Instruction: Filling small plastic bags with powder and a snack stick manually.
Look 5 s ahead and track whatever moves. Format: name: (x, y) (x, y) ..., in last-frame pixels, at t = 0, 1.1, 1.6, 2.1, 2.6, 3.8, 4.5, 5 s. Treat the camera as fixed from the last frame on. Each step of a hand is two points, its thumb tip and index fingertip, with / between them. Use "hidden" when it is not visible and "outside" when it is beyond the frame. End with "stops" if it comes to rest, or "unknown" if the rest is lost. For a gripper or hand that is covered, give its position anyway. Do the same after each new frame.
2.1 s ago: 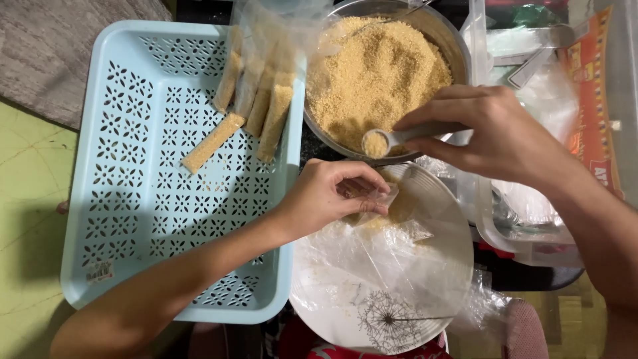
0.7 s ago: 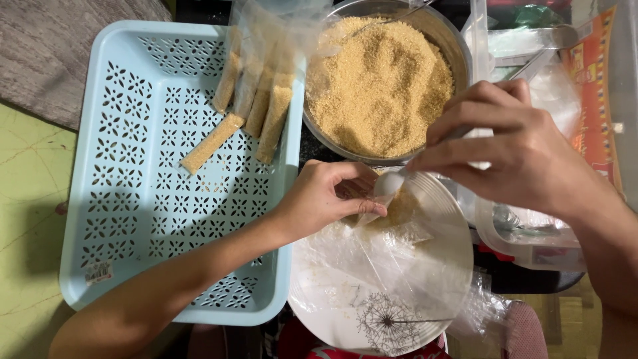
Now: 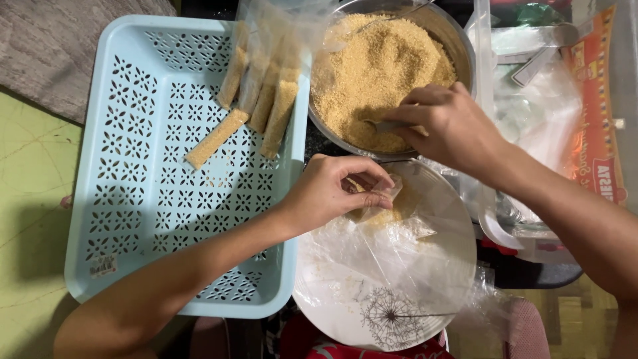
gray measuring spoon: (401, 124) (424, 153) (423, 158) (417, 98) (411, 120) (424, 154) (422, 102) (405, 128)
right hand: (394, 128)/(388, 123) (426, 162)/(416, 149) (427, 161)/(419, 157) (419, 103)/(408, 93) (408, 128)/(404, 118) (425, 159)/(422, 148) (422, 101)/(412, 97) (395, 137)/(390, 128)

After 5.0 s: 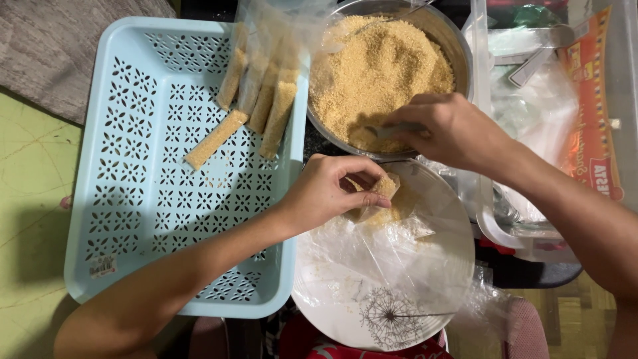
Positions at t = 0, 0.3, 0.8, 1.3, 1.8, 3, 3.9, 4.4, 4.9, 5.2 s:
gray measuring spoon: (403, 129) (410, 121) (423, 150) (423, 151) (415, 107) (413, 117) (425, 150) (428, 149) (427, 105) (404, 102)
right hand: (392, 138)/(387, 129) (406, 131)/(398, 117) (426, 162)/(416, 146) (423, 160)/(418, 154) (411, 112)/(404, 97) (411, 121)/(404, 111) (429, 163)/(423, 145) (426, 157)/(425, 152) (436, 111)/(431, 93) (405, 135)/(398, 126)

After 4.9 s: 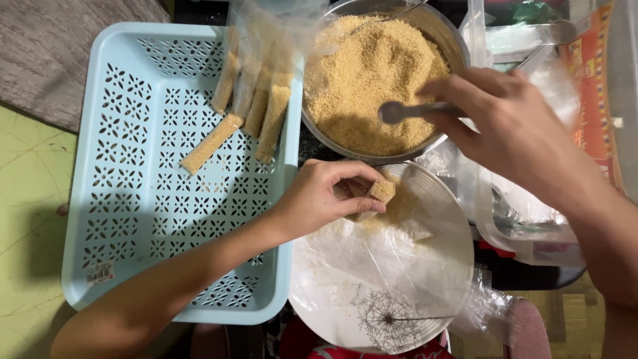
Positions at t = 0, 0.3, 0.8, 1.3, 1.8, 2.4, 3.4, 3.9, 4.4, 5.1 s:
gray measuring spoon: (421, 110) (400, 104) (405, 107) stops
narrow clear plastic bag: (378, 196) (374, 197) (377, 203) (400, 172) (395, 172) (408, 171) (412, 178) (426, 174) (429, 167) (231, 123)
left hand: (384, 212)/(385, 187) (380, 206)/(385, 181) (382, 211)/(390, 188) (384, 221)/(390, 201) (383, 212)/(389, 191) (385, 222)/(385, 209) (384, 224)/(387, 209) (382, 229)/(390, 214) (351, 218)/(385, 218) (354, 213)/(373, 223)
right hand: (431, 115)/(425, 96) (400, 139)/(392, 130) (392, 198)/(389, 185) (431, 144)/(436, 128) (422, 161)/(433, 91) (437, 138)/(446, 127) (432, 156)/(426, 151) (490, 159)/(471, 147) (457, 97)/(448, 107) (261, 36)/(264, 45)

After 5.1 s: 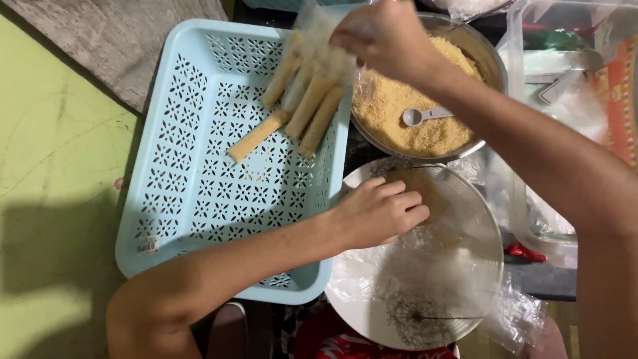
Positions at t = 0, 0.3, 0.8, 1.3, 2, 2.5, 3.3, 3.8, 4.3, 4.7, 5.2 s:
narrow clear plastic bag: (314, 98) (319, 116) stops
narrow clear plastic bag: hidden hidden hidden (405, 224) (443, 188) (420, 150) (425, 181) (414, 180) (413, 177) (420, 178) (413, 182)
left hand: (392, 203)/(411, 212) (387, 201)/(408, 207) (393, 194)/(409, 197) (391, 187)/(411, 189) (425, 202)/(429, 190) (383, 125)/(395, 129) (426, 171)/(414, 150) (419, 169)/(418, 138) (421, 170)/(417, 140) (430, 175)/(424, 144) (421, 173)/(424, 148)
right hand: (333, 32)/(333, 40) (426, 4)/(426, 18) (431, 245)/(425, 236) (414, 241)/(416, 229) (463, 160)/(454, 155) (485, 190)/(465, 199) (429, 160)/(430, 130) (430, 147)/(426, 124) (432, 155)/(431, 132) (433, 155)/(431, 144) (435, 161)/(433, 150)

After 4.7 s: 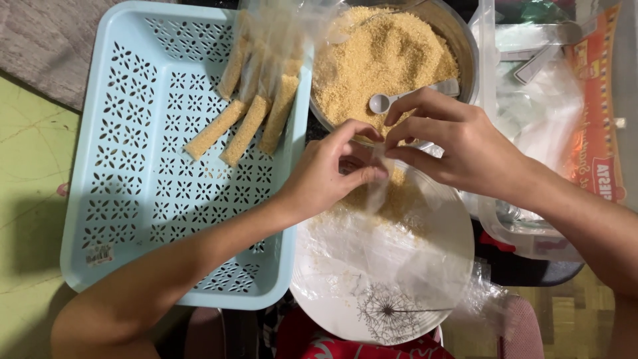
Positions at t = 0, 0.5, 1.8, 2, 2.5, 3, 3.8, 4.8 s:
gray measuring spoon: (411, 97) (411, 97) (411, 97) (411, 97) (416, 95) (413, 96) (441, 39) (410, 86)
left hand: (388, 175)/(382, 141) (380, 173)/(382, 146) (383, 179)/(386, 162) (378, 181)/(390, 163) (388, 193)/(390, 180) stops
right hand: (391, 154)/(388, 143) (392, 161)/(389, 150) (396, 176)/(395, 151) (397, 174)/(393, 162) (431, 90)/(433, 80) (424, 99)/(424, 79) (455, 38)/(468, 42) (419, 88)/(402, 81)

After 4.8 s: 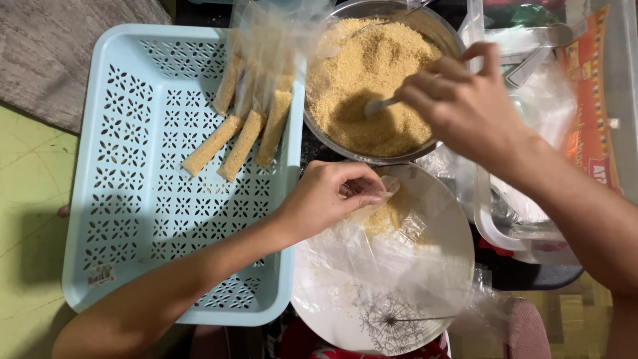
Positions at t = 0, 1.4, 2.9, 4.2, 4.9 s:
gray measuring spoon: (401, 98) (430, 119) (406, 109) (428, 142) (427, 148)
left hand: (382, 204)/(385, 190) (381, 195)/(384, 180) (384, 193)/(383, 172) (378, 192)/(377, 181) (384, 193)/(382, 173)
right hand: (411, 98)/(394, 93) (431, 126)/(426, 111) (415, 106)/(402, 95) (436, 148)/(418, 135) (439, 141)/(413, 147)

